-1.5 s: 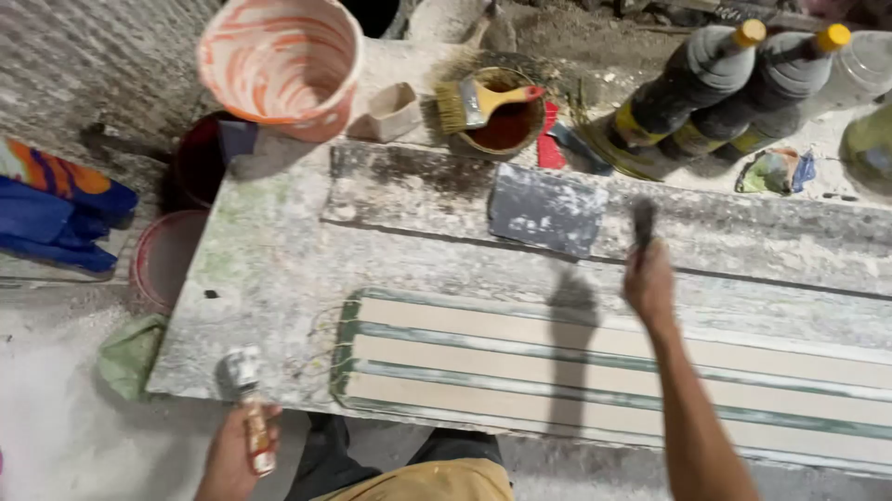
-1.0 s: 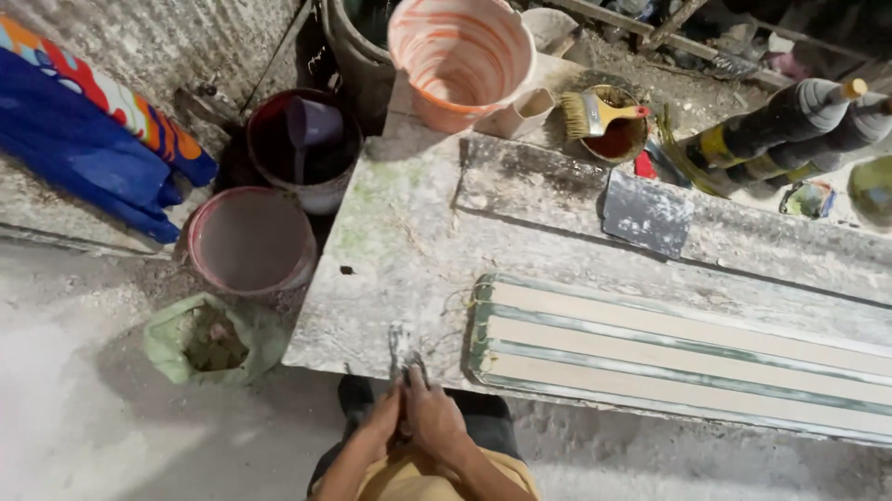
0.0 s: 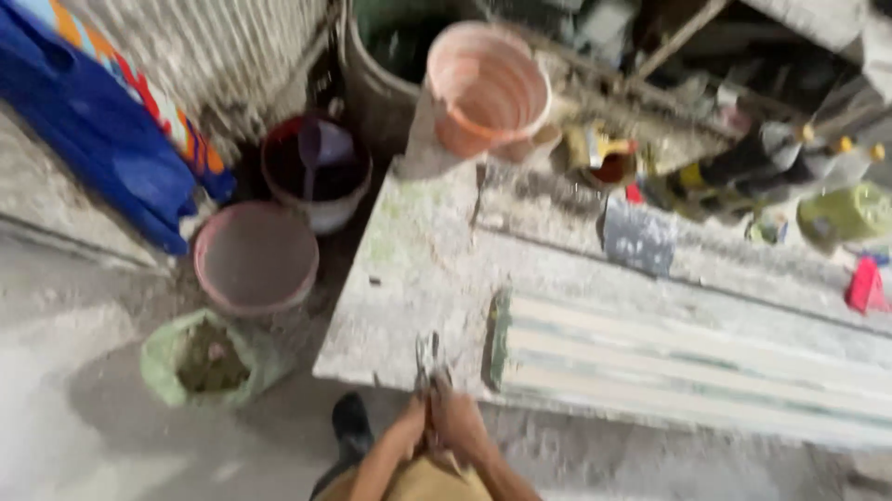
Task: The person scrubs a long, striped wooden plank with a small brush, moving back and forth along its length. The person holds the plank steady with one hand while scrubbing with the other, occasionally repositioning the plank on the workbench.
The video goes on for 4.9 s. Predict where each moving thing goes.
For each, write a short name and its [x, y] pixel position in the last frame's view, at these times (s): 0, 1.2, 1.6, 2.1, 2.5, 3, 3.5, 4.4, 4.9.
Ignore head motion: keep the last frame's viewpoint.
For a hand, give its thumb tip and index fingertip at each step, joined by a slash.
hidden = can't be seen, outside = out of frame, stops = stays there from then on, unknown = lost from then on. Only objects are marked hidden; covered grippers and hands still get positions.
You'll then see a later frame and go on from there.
long green and cream striped plank: [704, 372] [704, 372] [704, 372] [704, 372] [704, 372] [704, 372] [704, 372] [704, 372] [756, 395]
putty knife with wooden red-tipped handle: [425, 383] [421, 381] [420, 387] [387, 342] [383, 342] [386, 343] [387, 342] [523, 342] [622, 450]
small scraper with grey and yellow handle: [443, 390] [434, 382] [437, 378] [426, 357] [416, 361] [415, 360] [429, 367] [558, 228] [558, 228]
left hand: [429, 389]/[441, 406] [430, 385]/[438, 407] [414, 392]/[415, 411] [387, 340]/[354, 317] [382, 340]/[354, 323] [383, 339]/[359, 326] [383, 337]/[365, 331] [510, 338]/[534, 361] [522, 380]/[515, 372]
right hand: [434, 399]/[438, 383] [432, 392]/[436, 360] [431, 375]/[430, 362] [425, 373]/[412, 344] [419, 376]/[403, 348] [421, 374]/[408, 351] [439, 380]/[427, 353] [573, 293]/[560, 304] [637, 440]/[632, 427]

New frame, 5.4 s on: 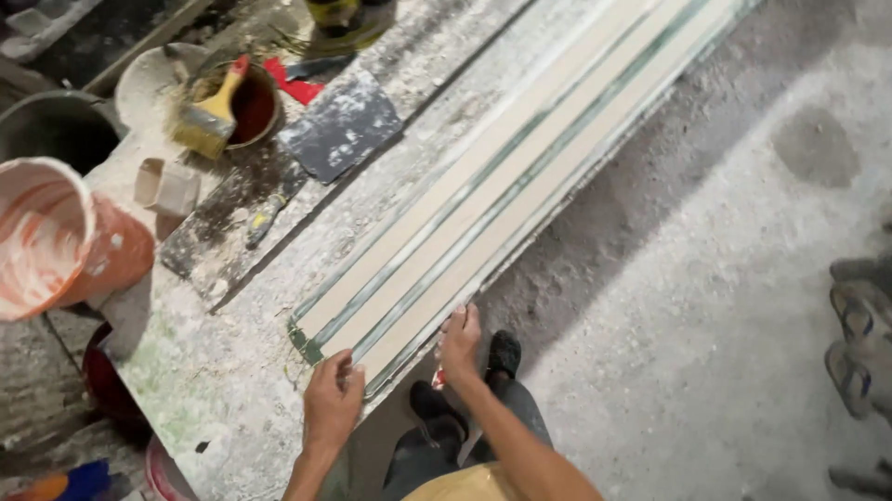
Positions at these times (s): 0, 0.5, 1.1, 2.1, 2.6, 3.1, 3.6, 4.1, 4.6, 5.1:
long green and cream striped plank: [523, 174] [513, 171] [497, 191] [497, 208] [505, 197] [498, 202] [500, 187] [488, 207] [491, 212] [496, 187]
putty knife with wooden red-tipped handle: [452, 342] [574, 243] [449, 374] [390, 427] [451, 367] [484, 321] [454, 354] [425, 376] [520, 279] [546, 249]
left hand: [360, 371]/[350, 354] [386, 384]/[387, 316] [374, 343]/[367, 316] [359, 332]/[326, 293] [418, 388]/[391, 328] [394, 398]/[397, 334] [388, 399]/[389, 335] [378, 353]/[362, 317] [380, 355]/[363, 318] [409, 344]/[378, 314]
right hand: [461, 309]/[453, 311] [574, 233]/[567, 253] [449, 387]/[450, 385] [388, 409]/[404, 388] [445, 367]/[456, 353] [481, 317]/[492, 305] [453, 343]/[465, 329] [422, 366]/[439, 348] [516, 267]/[532, 257] [542, 246]/[552, 234]

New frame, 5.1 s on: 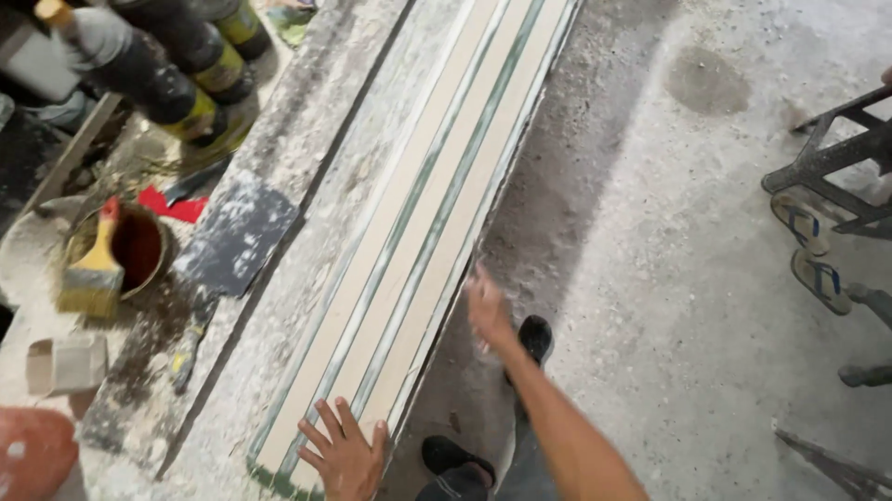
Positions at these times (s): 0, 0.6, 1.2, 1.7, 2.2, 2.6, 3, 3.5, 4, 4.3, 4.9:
long green and cream striped plank: [418, 230] [476, 121] [513, 30] outside outside outside outside outside outside outside outside
putty knife with wooden red-tipped handle: [478, 283] [554, 122] [566, 94] outside outside outside outside outside outside outside outside
left hand: [381, 425]/[340, 405] [476, 181]/[440, 153] [499, 163]/[451, 140] unknown
right hand: [471, 282]/[480, 264] [547, 109]/[545, 106] [562, 72]/[561, 83] outside outside outside outside outside outside outside outside

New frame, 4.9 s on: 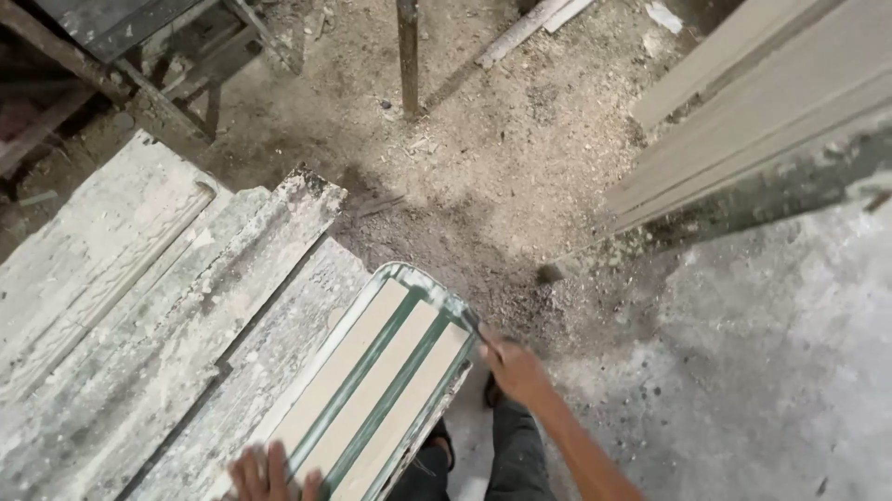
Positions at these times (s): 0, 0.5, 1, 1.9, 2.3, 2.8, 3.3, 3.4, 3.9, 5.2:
long green and cream striped plank: [362, 390] [295, 453] [296, 484] [281, 495] [294, 485] [302, 482] [303, 481] [305, 477] [293, 477] [300, 474]
putty knife with wooden red-tipped handle: [488, 345] [491, 338] [455, 309] [425, 292] [437, 290] [481, 321] [494, 333] [482, 321] [478, 317] [390, 241]
left hand: [320, 466]/[281, 437] [388, 315]/[347, 301] [380, 313]/[340, 300] [373, 316]/[331, 304] [376, 317]/[338, 303] [377, 315]/[338, 302] stops
right hand: [487, 347]/[484, 325] [495, 354]/[481, 321] [458, 323]/[439, 298] [429, 309]/[420, 292] [442, 307]/[430, 285] [480, 331]/[467, 308] [493, 343]/[477, 318] [486, 338]/[484, 321] [483, 329]/[472, 308] [356, 229]/[359, 232]

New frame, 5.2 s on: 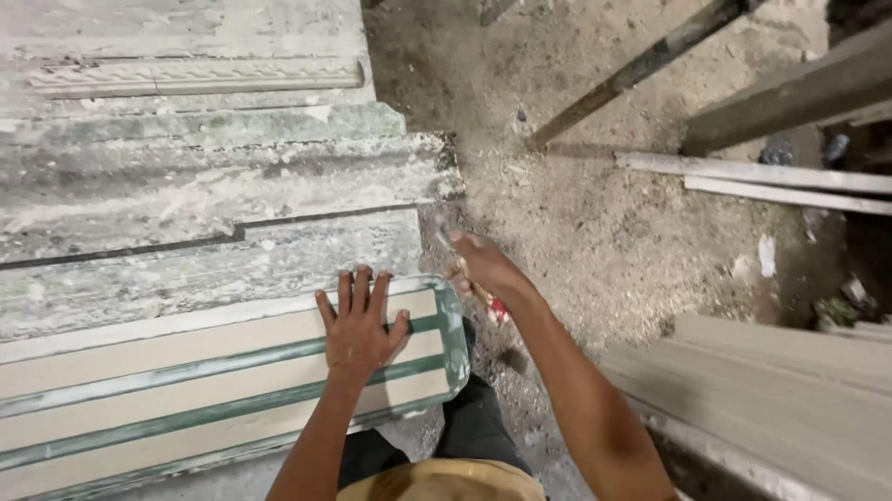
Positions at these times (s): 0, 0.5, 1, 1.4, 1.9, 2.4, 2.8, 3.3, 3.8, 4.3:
long green and cream striped plank: [223, 390] [257, 386] [206, 403] [174, 417] [191, 401] [159, 389] [196, 407] [231, 398] [229, 396] [224, 394]
putty knife with wooden red-tipped handle: [470, 271] [505, 400] [470, 414] [473, 407] [465, 298] [429, 272] [442, 271] [446, 283] [419, 283] [372, 293]
left hand: [404, 312]/[382, 271] [405, 309]/[379, 269] [384, 370]/[364, 338] [386, 396]/[367, 362] [284, 345]/[225, 350] [263, 337]/[209, 348] [255, 342]/[205, 353] stops
right hand: [457, 240]/[449, 235] [494, 375]/[490, 358] [460, 407]/[465, 380] [456, 401]/[462, 375] [455, 307]/[443, 287] [418, 280]/[403, 267] [438, 287]/[419, 271] [439, 297]/[415, 279] [421, 300]/[399, 285] [372, 312]/[358, 296]

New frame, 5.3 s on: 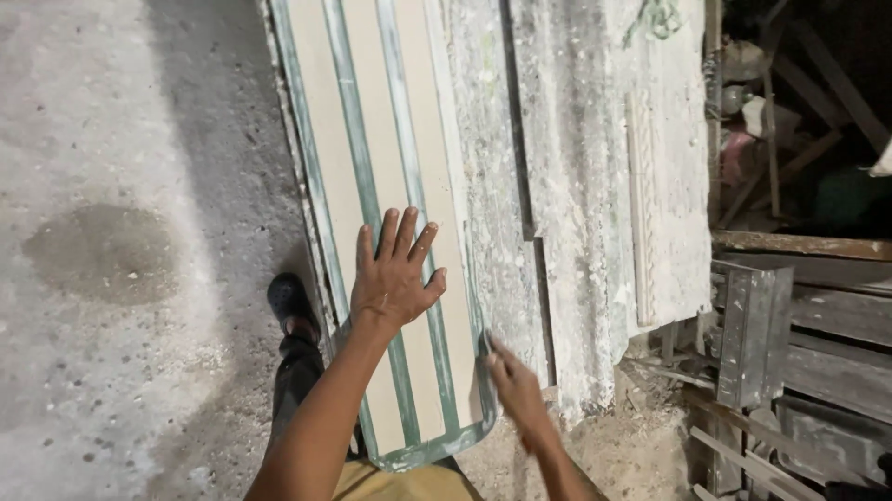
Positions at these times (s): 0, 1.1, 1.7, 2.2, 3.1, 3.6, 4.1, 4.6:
long green and cream striped plank: [383, 223] [383, 204] [352, 146] [355, 90] [342, 30] [338, 23] outside outside
putty knife with wooden red-tipped handle: [498, 362] [478, 321] [465, 284] [462, 256] [448, 159] [444, 146] [427, 16] outside
left hand: [442, 269]/[432, 222] [443, 270]/[434, 223] [393, 108]/[371, 55] [397, 88]/[373, 29] [395, 79]/[369, 22] [396, 83]/[370, 28] [396, 99]/[369, 42] [394, 72]/[382, 9]
right hand: [484, 342]/[483, 325] [464, 311]/[468, 293] [445, 273]/[455, 257] [448, 251]/[456, 237] [440, 153]/[450, 145] [436, 141]/[448, 138] [415, 16]/[430, 11] outside

